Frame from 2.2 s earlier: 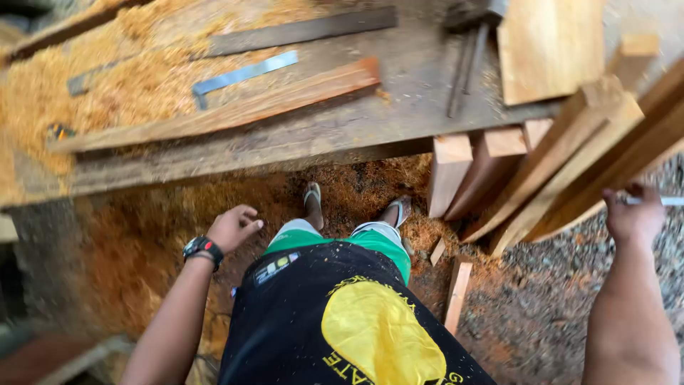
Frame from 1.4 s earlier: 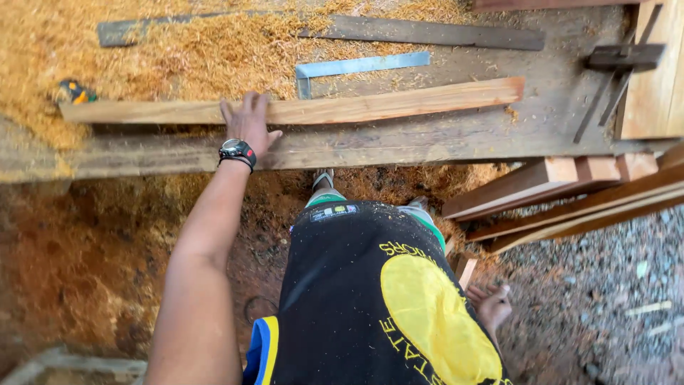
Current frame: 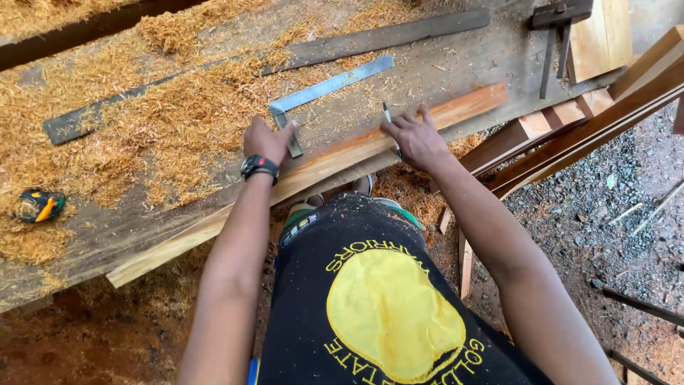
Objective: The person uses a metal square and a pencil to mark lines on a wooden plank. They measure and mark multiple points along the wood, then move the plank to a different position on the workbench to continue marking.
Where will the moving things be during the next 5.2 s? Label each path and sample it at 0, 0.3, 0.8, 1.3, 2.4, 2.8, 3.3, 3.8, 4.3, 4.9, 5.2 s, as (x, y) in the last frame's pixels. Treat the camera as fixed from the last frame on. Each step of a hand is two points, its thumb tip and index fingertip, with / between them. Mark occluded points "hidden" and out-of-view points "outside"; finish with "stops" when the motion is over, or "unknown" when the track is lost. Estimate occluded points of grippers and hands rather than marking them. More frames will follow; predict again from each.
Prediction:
metal try square: (318, 89) (295, 60) (313, 127) (354, 151) (356, 142) (357, 143) (358, 144) (358, 144) (360, 149) (344, 167) (340, 166)
pencil: (389, 120) (397, 154) (441, 160) (385, 161) (375, 162) (374, 162) (374, 160) (374, 163) (367, 197) (373, 212) (373, 205)
left hand: (300, 126)/(273, 131) (257, 108)/(244, 116) (273, 117)/(271, 89) (333, 145)/(331, 145) (335, 142)/(329, 146) (335, 142)/(331, 145) (335, 141)/(330, 145) (335, 141)/(331, 145) (341, 138)/(349, 125) (359, 145)/(347, 144) (353, 145)/(337, 144)
right hand: (391, 144)/(383, 127) (387, 163)/(390, 168) (429, 156)/(445, 139) (376, 151)/(379, 142) (365, 148)/(367, 147) (363, 148)/(365, 147) (364, 147)/(365, 145) (364, 151)/(365, 151) (360, 183)/(365, 180) (370, 193)/(368, 191) (369, 186)/(365, 182)

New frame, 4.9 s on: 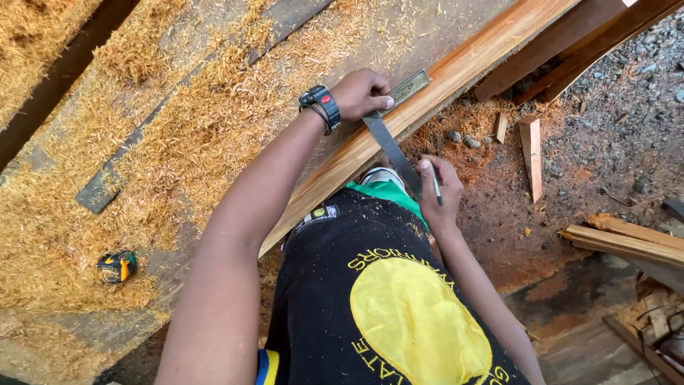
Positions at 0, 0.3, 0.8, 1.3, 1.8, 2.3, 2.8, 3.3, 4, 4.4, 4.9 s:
metal try square: (389, 145) (386, 147) (380, 137) (379, 138) (378, 138) (377, 139) (386, 145) (304, 160) (316, 213) (308, 213) (311, 209)
pencil: (435, 183) (434, 179) (403, 168) (388, 171) (385, 170) (383, 175) (427, 188) (374, 179) (383, 229) (333, 206) (325, 209)
left hand: (395, 102)/(381, 106) (388, 106)/(369, 111) (389, 106)/(366, 112) (388, 108)/(364, 112) (388, 108)/(364, 112) (387, 108)/(362, 111) (380, 99)/(364, 110) (249, 150)/(254, 126) (283, 202)/(280, 185) (283, 202)/(274, 182) (287, 201)/(277, 179)
right hand: (426, 163)/(422, 158) (424, 158)/(417, 153) (388, 151)/(389, 147) (371, 155)/(375, 150) (371, 155)/(373, 150) (371, 160)/(373, 157) (414, 170)/(409, 160) (351, 177)/(354, 171) (362, 214)/(351, 203) (314, 194)/(316, 187) (310, 199)/(310, 193)

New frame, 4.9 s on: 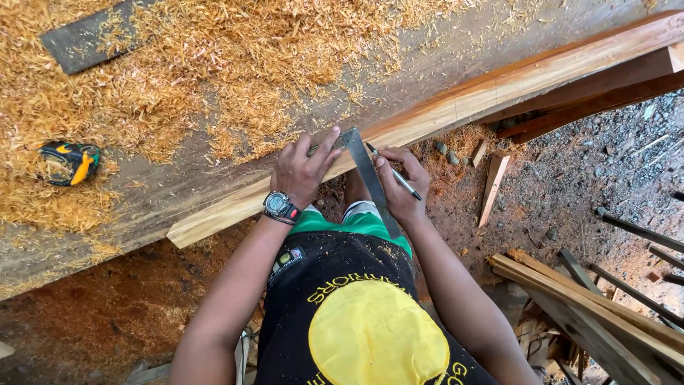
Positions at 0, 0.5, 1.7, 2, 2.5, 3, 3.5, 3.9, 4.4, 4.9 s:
metal try square: (367, 171) (368, 170) (367, 169) (367, 169) (366, 169) (366, 169) (367, 169) (401, 158) (404, 152) (404, 152)
pencil: (395, 173) (394, 174) (393, 174) (392, 173) (391, 174) (391, 175) (391, 174) (437, 158) stops
left hand: (340, 155)/(338, 126) (338, 157)/(337, 129) (340, 154)/(339, 129) (338, 154)/(339, 128) (339, 154)/(339, 128) (339, 154)/(339, 127) (340, 155)/(339, 127) (375, 139)/(373, 114) stops
right hand: (381, 158)/(382, 152) (378, 159)/(379, 153) (376, 158)/(376, 152) (377, 157)/(376, 151) (375, 159)/(375, 152) (375, 159)/(374, 155) (377, 160)/(375, 155) (425, 145)/(429, 139) (419, 143)/(423, 137) (419, 141)/(422, 136)

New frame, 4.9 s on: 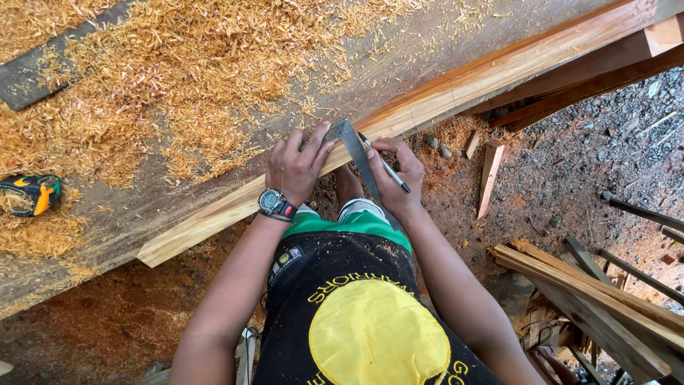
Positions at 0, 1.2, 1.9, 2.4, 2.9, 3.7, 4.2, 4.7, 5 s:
long wooden plank with a reddish end: (404, 117) (404, 117) (404, 117) (404, 117) (363, 120) (293, 118) (288, 161) (244, 164) (242, 169)
metal try square: (361, 160) (361, 160) (363, 161) (347, 171) outside (122, 214) (158, 171) (113, 196) (175, 198)
pencil: (386, 165) (384, 164) (390, 170) (405, 142) (384, 116) hidden hidden (397, 223) (442, 201)
left hand: (332, 146)/(327, 120) (332, 145)/(327, 121) (333, 145)/(329, 122) (308, 164)/(296, 148) outside (296, 261)/(225, 237) (225, 239)/(204, 230) (181, 244)/(156, 233) (237, 234)/(216, 219)
right hand: (371, 150)/(374, 144) (370, 149)/(372, 143) (375, 160)/(376, 154) (387, 135)/(379, 119) (381, 136)/(368, 110) (233, 143)/(312, 101) (288, 185)/(311, 171) (381, 210)/(381, 204) (431, 186)/(428, 178)

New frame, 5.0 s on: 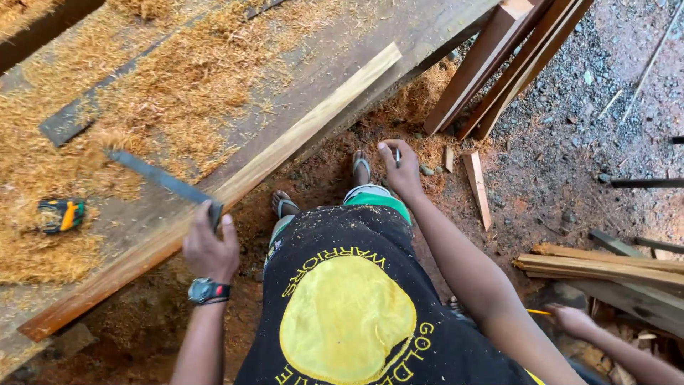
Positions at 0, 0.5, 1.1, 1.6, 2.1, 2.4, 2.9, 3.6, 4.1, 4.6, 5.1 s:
metal try square: (173, 185) (332, 77) (342, 73) (341, 75) (343, 74) (342, 74) (342, 74) (339, 69) (345, 59) (364, 52) (364, 53)
pencil: (398, 156) (457, 121) (467, 109) (438, 89) (400, 81) (398, 82) (395, 83) (390, 80) (434, 87) (456, 82) (459, 76)
left hand: (228, 216)/(209, 205) (359, 129)/(362, 117) (362, 118)/(362, 96) (358, 122)/(361, 97) (359, 116)/(362, 95) (359, 117)/(362, 95) (359, 117)/(362, 96) (358, 117)/(363, 96) (369, 108)/(370, 90) (384, 97)/(385, 77) (381, 99)/(384, 80)
right hand: (382, 144)/(381, 143) (439, 115)/(436, 116) (453, 99)/(444, 105) (428, 79)/(415, 85) (395, 80)/(387, 77) (393, 81)/(384, 78) (389, 81)/(381, 78) (385, 78)/(377, 78) (426, 82)/(418, 82) (448, 76)/(442, 80) (453, 71)/(446, 76)

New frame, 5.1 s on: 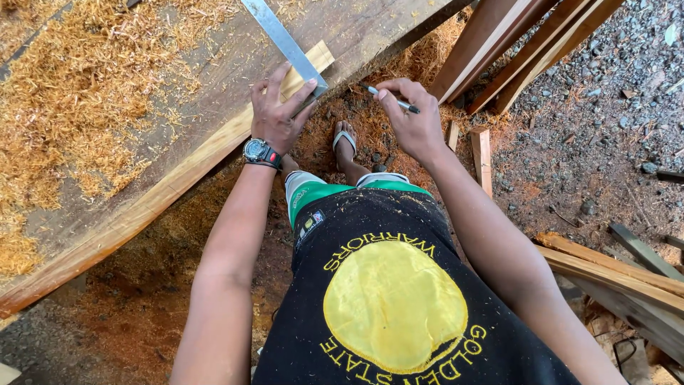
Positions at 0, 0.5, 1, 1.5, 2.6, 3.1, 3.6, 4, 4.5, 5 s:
metal try square: (286, 45) (288, 46) (285, 45) (287, 44) (290, 38) (299, 33) (296, 33) (294, 30) (296, 30) (289, 39)
pencil: (390, 98) (377, 86) (343, 74) (354, 86) (377, 85) (384, 82) (380, 73) (350, 55) (363, 73) (384, 93)
left hand: (314, 103)/(313, 82) (316, 102)/(314, 80) (313, 102)/(313, 81) (315, 102)/(314, 81) (319, 99)/(318, 75) (326, 94)/(324, 69) (324, 94)/(324, 70) (324, 92)/(324, 70) (324, 93)/(326, 69) (318, 100)/(317, 76)
right hand: (381, 93)/(375, 96) (367, 81)/(362, 79) (331, 72)/(326, 63) (340, 82)/(336, 82) (367, 79)/(362, 76) (375, 76)/(368, 74) (370, 66)/(363, 61) (337, 51)/(332, 45) (352, 68)/(352, 74) (372, 89)/(366, 88)

